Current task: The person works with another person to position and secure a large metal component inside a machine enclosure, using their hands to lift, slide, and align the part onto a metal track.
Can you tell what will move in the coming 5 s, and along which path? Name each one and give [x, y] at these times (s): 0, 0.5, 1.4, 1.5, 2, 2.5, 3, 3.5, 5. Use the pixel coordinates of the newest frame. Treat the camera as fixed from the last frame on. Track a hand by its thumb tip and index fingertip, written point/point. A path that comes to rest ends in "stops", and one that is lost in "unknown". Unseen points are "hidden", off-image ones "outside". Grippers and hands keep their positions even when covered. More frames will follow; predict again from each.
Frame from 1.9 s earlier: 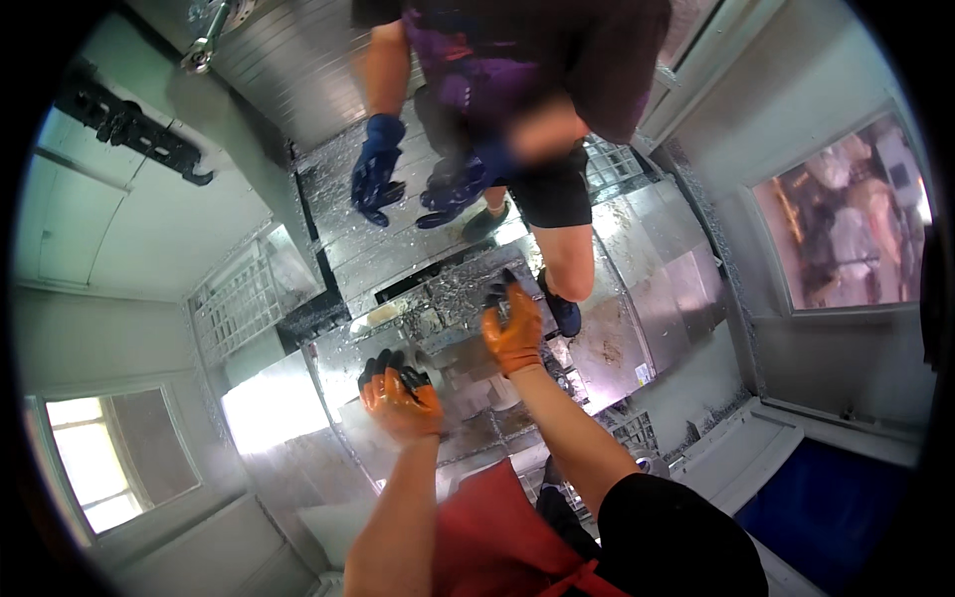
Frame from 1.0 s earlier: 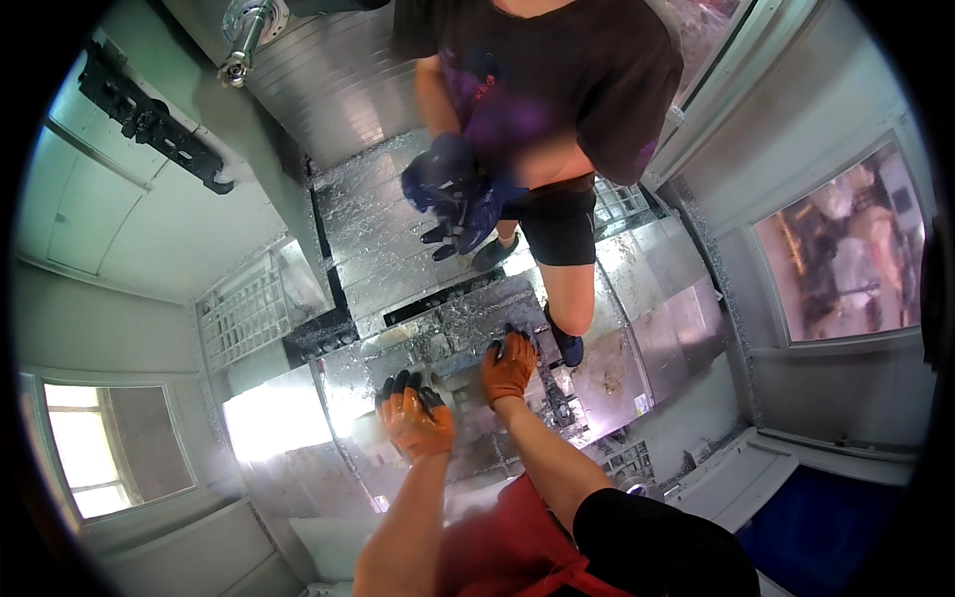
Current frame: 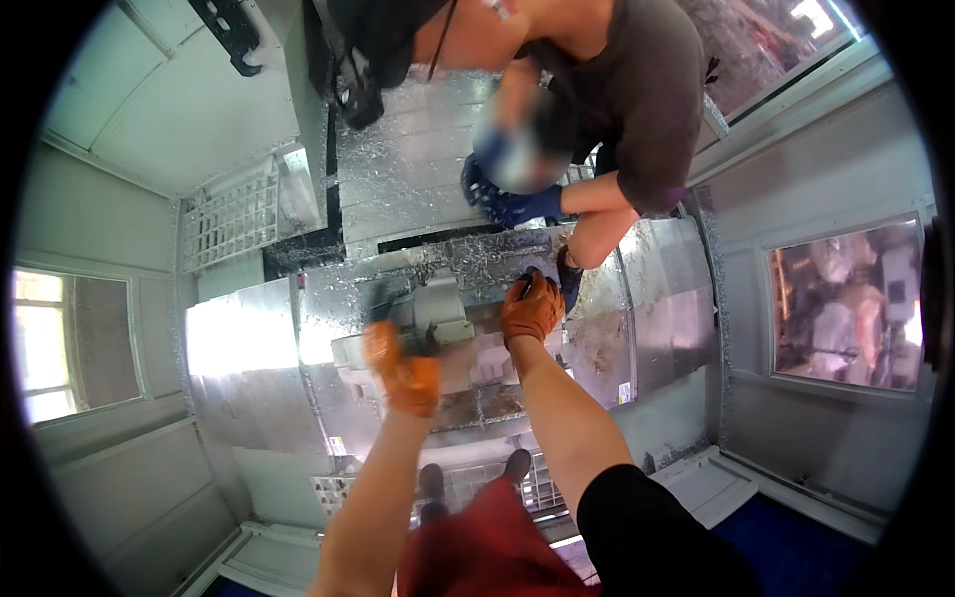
large silver cast metal housing: [445, 331] [430, 338] [422, 342] [423, 345] [424, 346] [434, 347] [425, 324] [455, 352] [454, 336]
left hand: [413, 343]/[388, 317] [330, 335]/[337, 343] [341, 342]/[340, 349] [341, 341]/[342, 349] [335, 335]/[338, 344] [315, 320]/[321, 323] [338, 277]/[341, 273] [371, 323]/[371, 316] [376, 339]/[369, 333]
right hand: [523, 282]/[532, 274] [532, 284]/[538, 286] [542, 289]/[546, 293] [544, 289]/[548, 293] [542, 287]/[548, 289] [533, 266]/[543, 266] [506, 439]/[514, 426] [551, 325]/[572, 313] [532, 334]/[563, 325]

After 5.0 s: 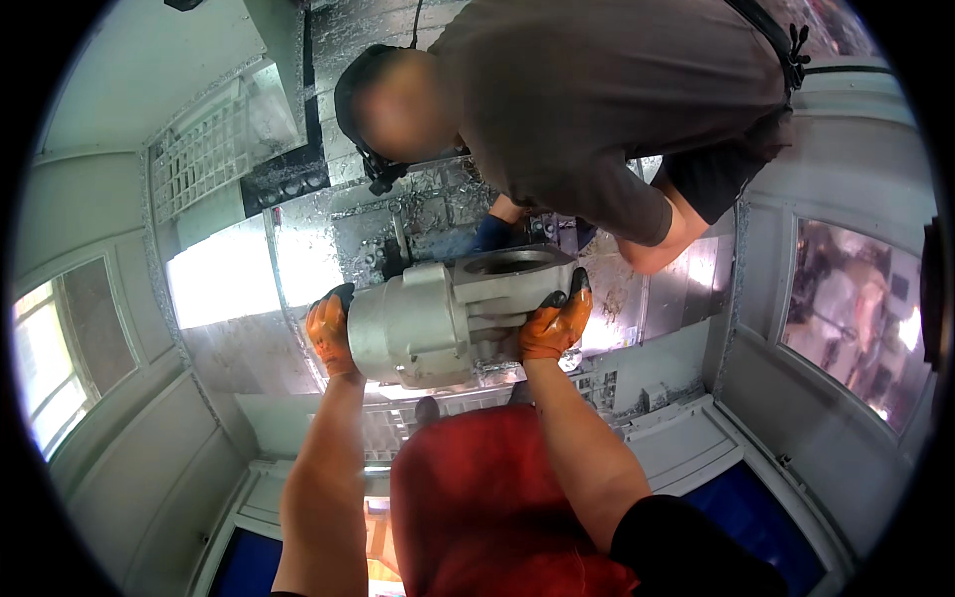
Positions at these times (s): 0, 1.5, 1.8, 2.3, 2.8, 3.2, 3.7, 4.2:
large silver cast metal housing: [448, 316] [440, 321] [441, 316] [442, 321] [436, 326] [444, 323] [422, 307] [348, 195]
left hand: [355, 306]/[347, 297] [351, 325]/[331, 308] [353, 323]/[334, 304] [361, 322]/[345, 303] [366, 321]/[350, 305] [362, 317]/[349, 299] [297, 278]/[304, 250] [280, 247]/[284, 217]
right hand: [543, 301]/[580, 287] [559, 307]/[586, 285] [562, 314]/[591, 292] [566, 314]/[591, 292] [567, 314]/[597, 291] [555, 302]/[585, 284] [579, 308]/[601, 288] [457, 333]/[450, 323]

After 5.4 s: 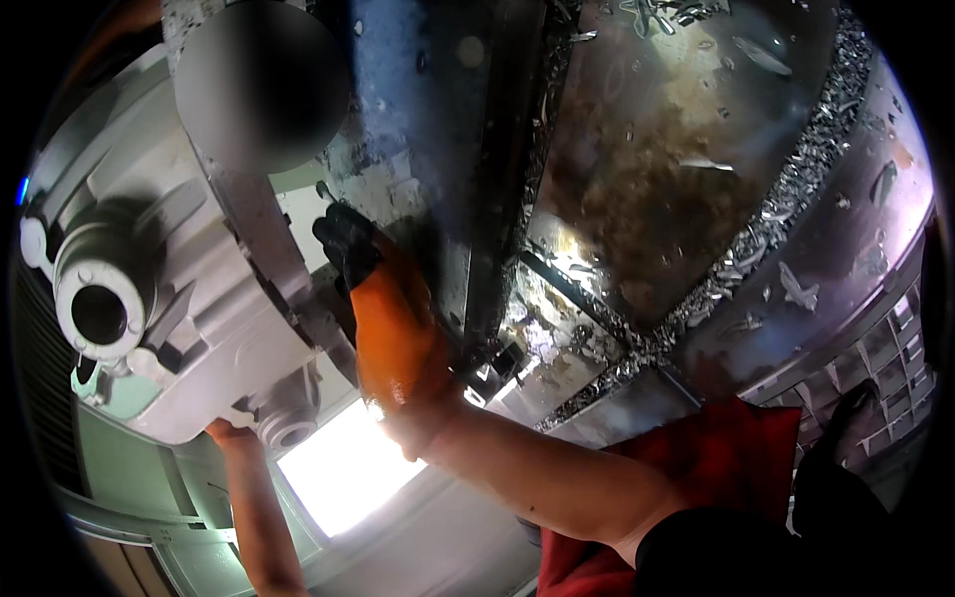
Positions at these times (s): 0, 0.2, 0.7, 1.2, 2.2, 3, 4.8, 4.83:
large silver cast metal housing: [179, 291] [200, 296] [262, 234] [234, 240] [221, 252] [204, 277] [250, 237] [252, 230]
left hand: [196, 381]/[207, 362] [203, 381]/[210, 364] [235, 356]/[227, 347] [225, 351]/[231, 341] [228, 352]/[231, 343] [211, 366]/[208, 355] [224, 351]/[219, 341] [225, 349]/[221, 339]
right hand: [357, 275]/[356, 228] [357, 238]/[341, 196] [308, 229]/[301, 210] [318, 222]/[300, 198] [327, 253]/[318, 227] [364, 234]/[356, 232] [397, 228]/[384, 244] [398, 229]/[383, 243]

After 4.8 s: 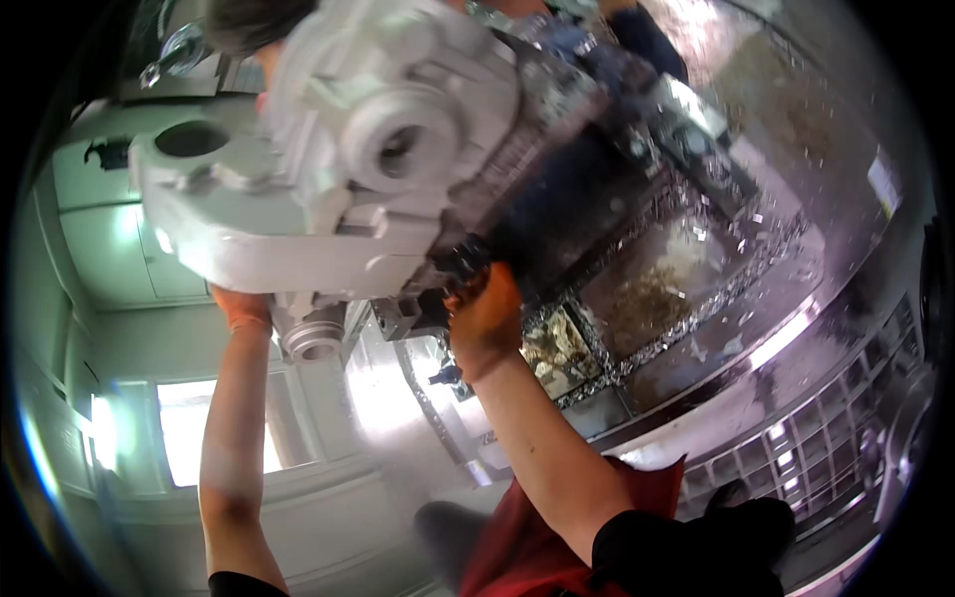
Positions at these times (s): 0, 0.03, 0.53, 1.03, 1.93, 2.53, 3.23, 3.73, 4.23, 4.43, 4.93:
large silver cast metal housing: [328, 179] [336, 175] [312, 192] [325, 190] [333, 178] [320, 182] stops
left hand: [242, 250]/[237, 239] [245, 249]/[240, 238] [256, 243]/[265, 244] [247, 235]/[257, 239] stops
right hand: [490, 252]/[474, 257] [493, 254]/[476, 256] outside outside outside outside [388, 1]/outside outside outside [391, 1]/outside [391, 2]/outside

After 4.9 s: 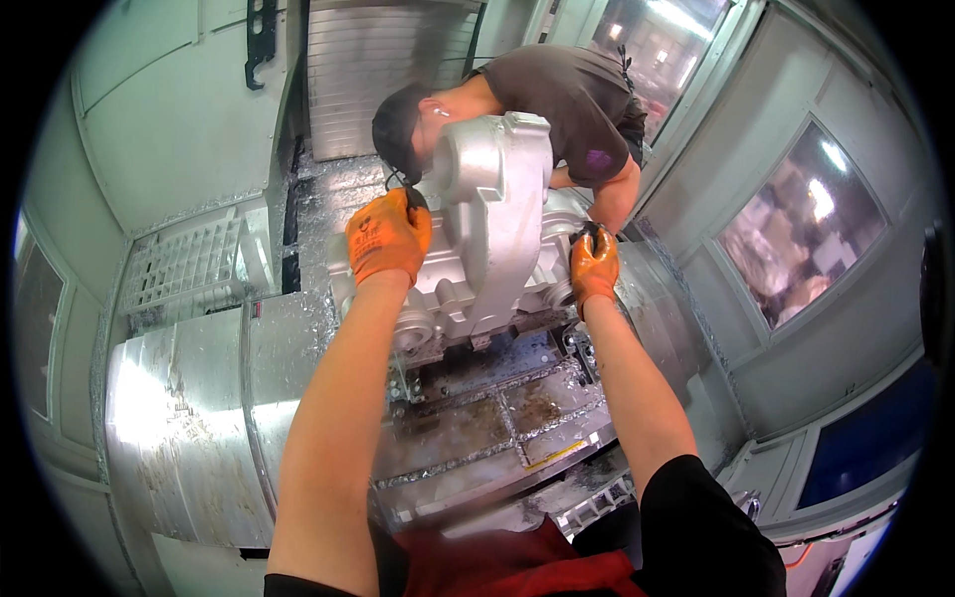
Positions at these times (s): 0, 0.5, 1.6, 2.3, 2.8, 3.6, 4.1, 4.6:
left hand: [416, 210]/[404, 212] [415, 209]/[403, 212] [409, 206]/[394, 201] [392, 206]/[381, 183] [402, 210]/[393, 197] [394, 206]/[388, 183] stops
right hand: [584, 236]/[598, 230] [583, 237]/[596, 229] [593, 365]/[590, 362] [556, 409]/[540, 405] [566, 247]/[569, 227] [550, 257]/[568, 230] stops

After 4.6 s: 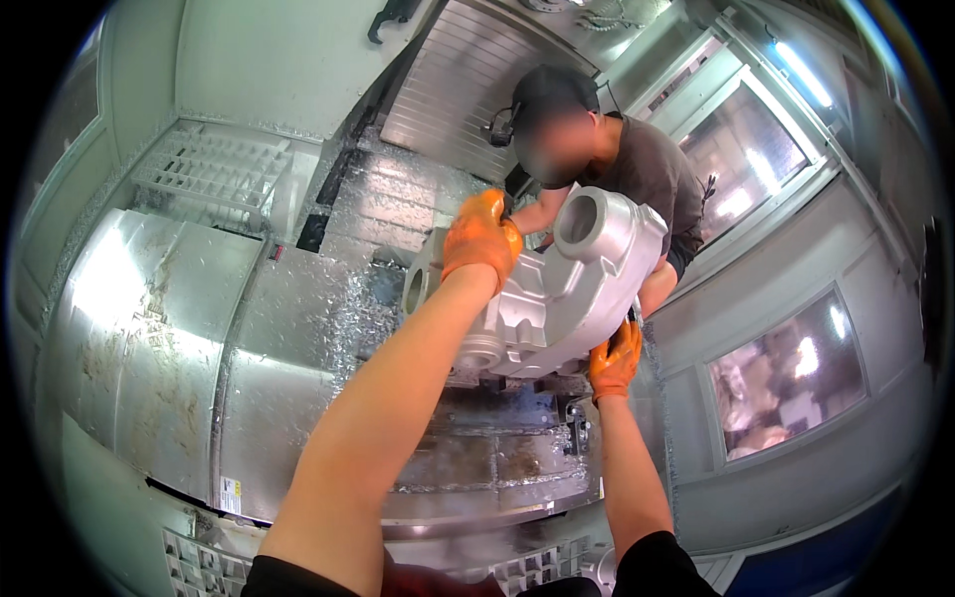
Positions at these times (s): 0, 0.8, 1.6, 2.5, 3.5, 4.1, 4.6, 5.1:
large silver cast metal housing: [545, 298] [545, 302] [531, 304] [526, 305] [535, 301] [522, 296] [488, 324] [521, 341]
left hand: [503, 224]/[503, 209] [514, 238]/[515, 223] [359, 328]/[365, 306] [348, 347]/[358, 337] [384, 359]/[378, 325] [386, 353]/[384, 326] [383, 363]/[384, 338] [496, 236]/[491, 186]
right hand: [601, 334]/[621, 316] [600, 336]/[622, 318] [600, 340]/[618, 322] [598, 336]/[617, 318] [597, 336]/[616, 316] [597, 329]/[617, 310] [611, 324]/[629, 309] [633, 349]/[638, 339]

